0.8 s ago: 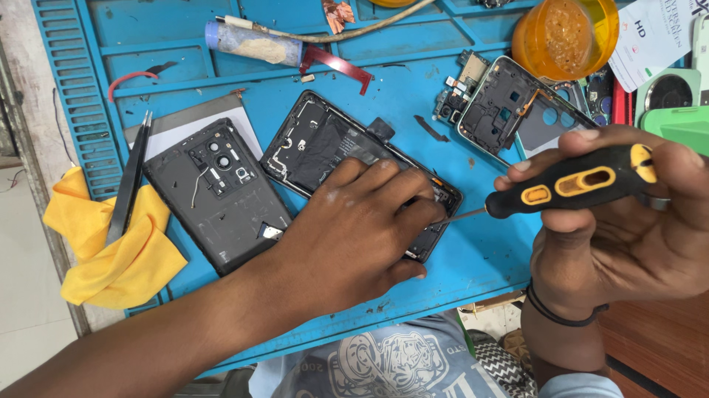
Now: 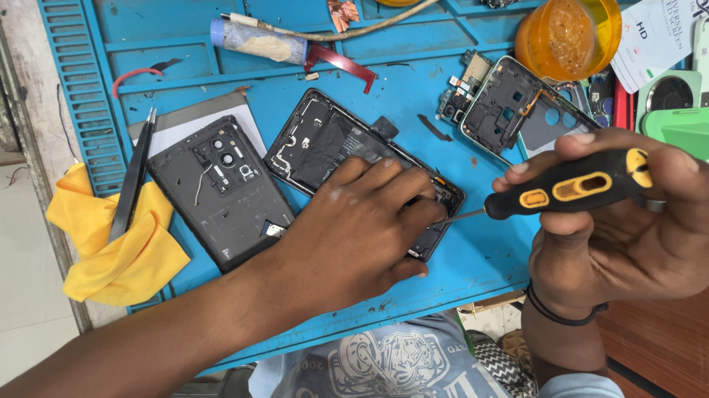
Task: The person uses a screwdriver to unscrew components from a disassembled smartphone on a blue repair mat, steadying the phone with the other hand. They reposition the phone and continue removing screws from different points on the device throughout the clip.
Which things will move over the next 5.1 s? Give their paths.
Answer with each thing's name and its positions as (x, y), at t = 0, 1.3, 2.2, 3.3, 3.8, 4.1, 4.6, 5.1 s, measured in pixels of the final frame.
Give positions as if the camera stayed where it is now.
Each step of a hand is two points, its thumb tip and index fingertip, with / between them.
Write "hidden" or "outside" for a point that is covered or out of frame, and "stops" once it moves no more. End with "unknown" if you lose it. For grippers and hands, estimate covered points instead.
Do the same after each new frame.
black and yellow screwdriver: (547, 193) (532, 283) (548, 272) (541, 264) (544, 257) (537, 266) (535, 269) (527, 268)
left hand: (415, 281)/(431, 219) (404, 275)/(446, 197) (402, 206)/(415, 186) (221, 231)/(209, 226) (290, 267)/(238, 260) (333, 278)/(333, 260) (374, 234)/(403, 217) (343, 234)/(391, 226)
right hand: (569, 222)/(631, 170) (541, 333)/(629, 332) (594, 298)/(589, 260) (542, 285)/(653, 279) (563, 295)/(655, 286) (559, 294)/(619, 284) (555, 304)/(656, 295) (538, 298)/(629, 292)

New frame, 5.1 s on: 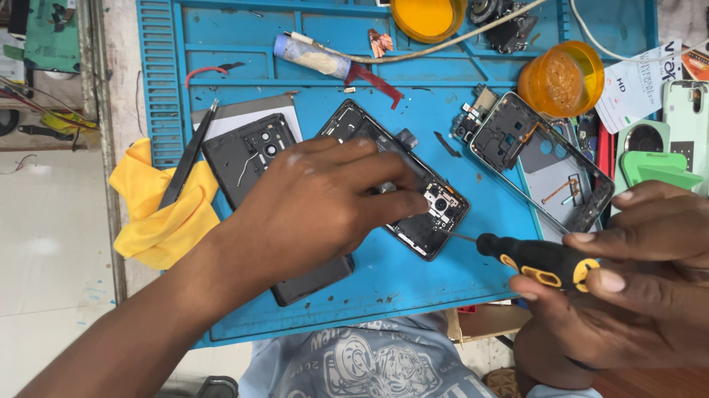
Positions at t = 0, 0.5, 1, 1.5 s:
black and yellow screwdriver: (521, 254) (512, 246) (518, 241) (593, 281)
left hand: (373, 211)/(414, 207) (376, 215)/(408, 205) (377, 208)/(406, 192) (391, 209)/(419, 197)
right hand: (528, 286)/(599, 264) (532, 280)/(589, 264) (517, 269)/(592, 246) (641, 324)/(663, 294)

